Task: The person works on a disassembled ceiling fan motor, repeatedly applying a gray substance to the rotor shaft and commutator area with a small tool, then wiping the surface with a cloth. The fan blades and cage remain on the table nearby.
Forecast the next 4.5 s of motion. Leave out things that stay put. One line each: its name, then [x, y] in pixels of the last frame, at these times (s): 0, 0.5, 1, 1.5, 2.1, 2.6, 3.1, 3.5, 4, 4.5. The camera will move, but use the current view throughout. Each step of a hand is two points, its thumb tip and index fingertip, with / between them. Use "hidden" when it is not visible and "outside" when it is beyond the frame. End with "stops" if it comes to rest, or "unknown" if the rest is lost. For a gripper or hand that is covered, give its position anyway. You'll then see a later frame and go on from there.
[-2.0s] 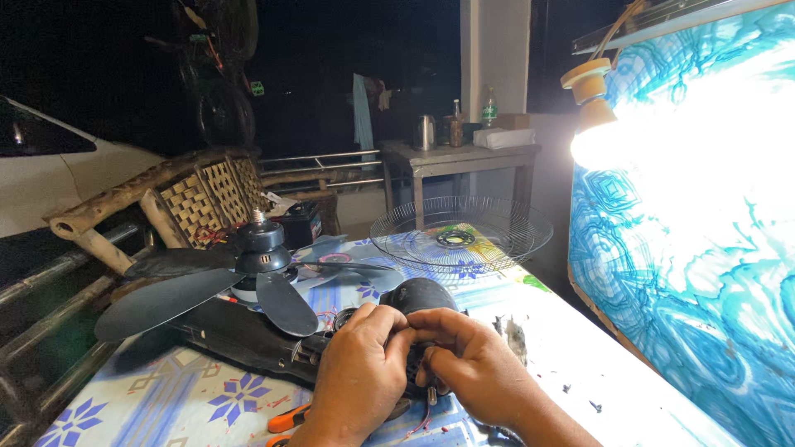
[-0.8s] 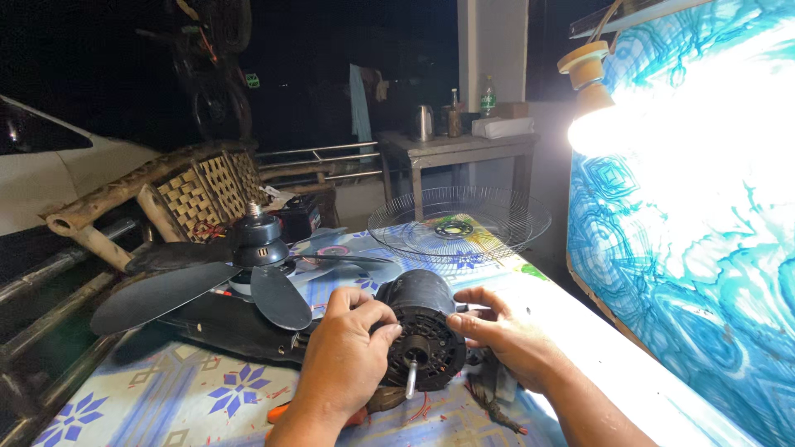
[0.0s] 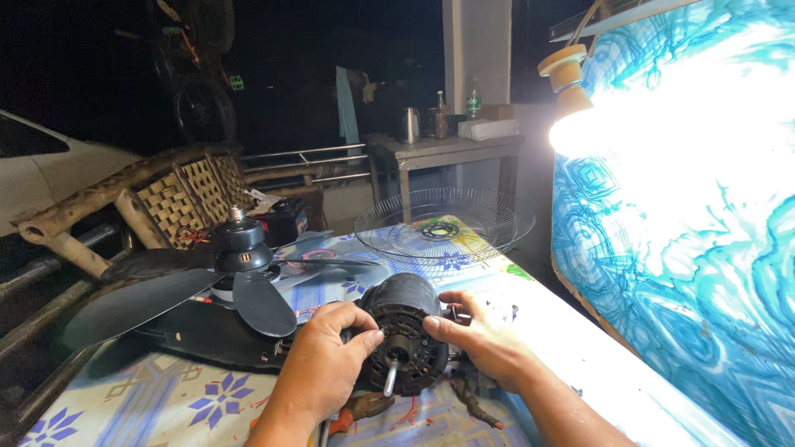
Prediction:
black-handled screwdriver: [324, 432] [330, 434] [338, 429] [341, 428] [340, 419] [338, 415] [344, 421] [353, 426] [329, 378] [340, 445]
left hand: [381, 338]/[373, 332] [388, 338]/[383, 330] [383, 325]/[378, 315] [381, 320]/[376, 316] [369, 307]/[363, 307] [358, 300]/[362, 307] [378, 312]/[376, 320] [389, 318]/[389, 327] [322, 322]/[322, 289] [331, 343]/[338, 331]
right hand: [430, 322]/[440, 298] [428, 316]/[439, 304] [429, 317]/[439, 306] [427, 315]/[439, 309] [423, 309]/[440, 308] [426, 304]/[440, 309] [425, 328]/[442, 298] [402, 338]/[400, 320] [439, 309]/[443, 311] [438, 328]/[437, 319]

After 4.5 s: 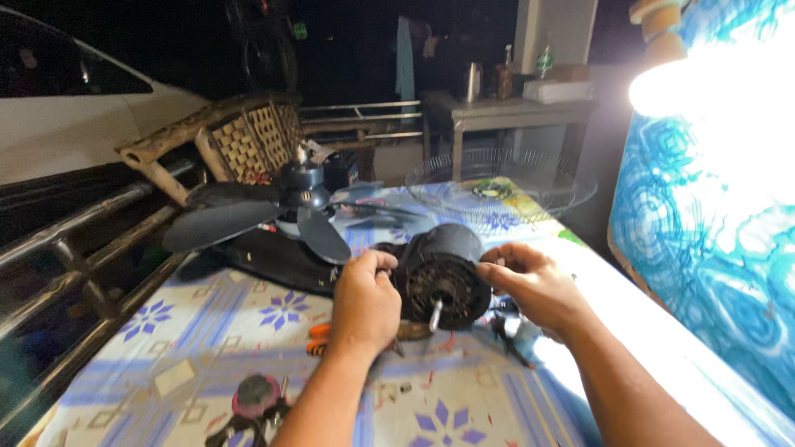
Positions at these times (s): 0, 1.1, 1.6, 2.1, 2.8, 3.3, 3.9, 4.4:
black fan motor with attached stand: [443, 278] [450, 274] [448, 273] [459, 266] [462, 263] stops
black-handled screwdriver: [393, 344] [440, 343] stops
knife with orange-brown handle: hidden hidden [399, 264] [400, 266] [424, 278] [409, 265] [426, 263] [445, 273]
left hand: [384, 269]/[391, 259] [375, 325]/[363, 308] [339, 239]/[351, 250] [401, 292]/[396, 266] [412, 304]/[424, 283] [386, 262]/[406, 249] [439, 275]/[437, 253] [460, 290]/[462, 271]
right hand: [484, 269]/[483, 263] [474, 284]/[492, 281] [481, 272]/[495, 280] [490, 249]/[503, 255] [496, 245]/[506, 252] [494, 244]/[503, 252] [494, 246]/[505, 252] [492, 250]/[505, 254]

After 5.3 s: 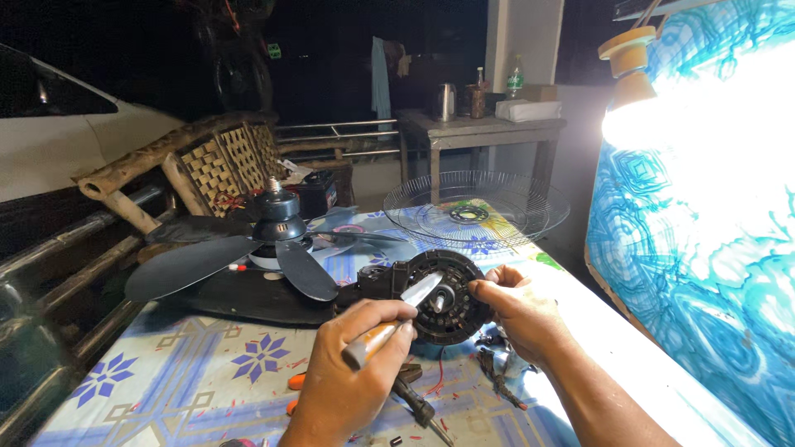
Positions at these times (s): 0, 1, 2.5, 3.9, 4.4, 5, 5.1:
black fan motor with attached stand: [442, 296] [446, 295] [449, 294] [454, 298] [451, 295] [458, 295] [459, 294]
knife with orange-brown handle: [394, 318] [389, 323] [395, 313] [364, 320] [388, 353] [395, 342] [394, 341]
left hand: [402, 332]/[410, 321] [394, 315]/[409, 306] [396, 304]/[412, 295] [364, 308]/[377, 311] [393, 277]/[393, 297] [409, 294]/[410, 280] [409, 294]/[412, 281]
right hand: [474, 285]/[486, 290] [479, 283]/[489, 288] [482, 291]/[494, 289] [491, 284]/[502, 284] [487, 280]/[497, 281] [492, 269]/[495, 280] [493, 267]/[490, 277]

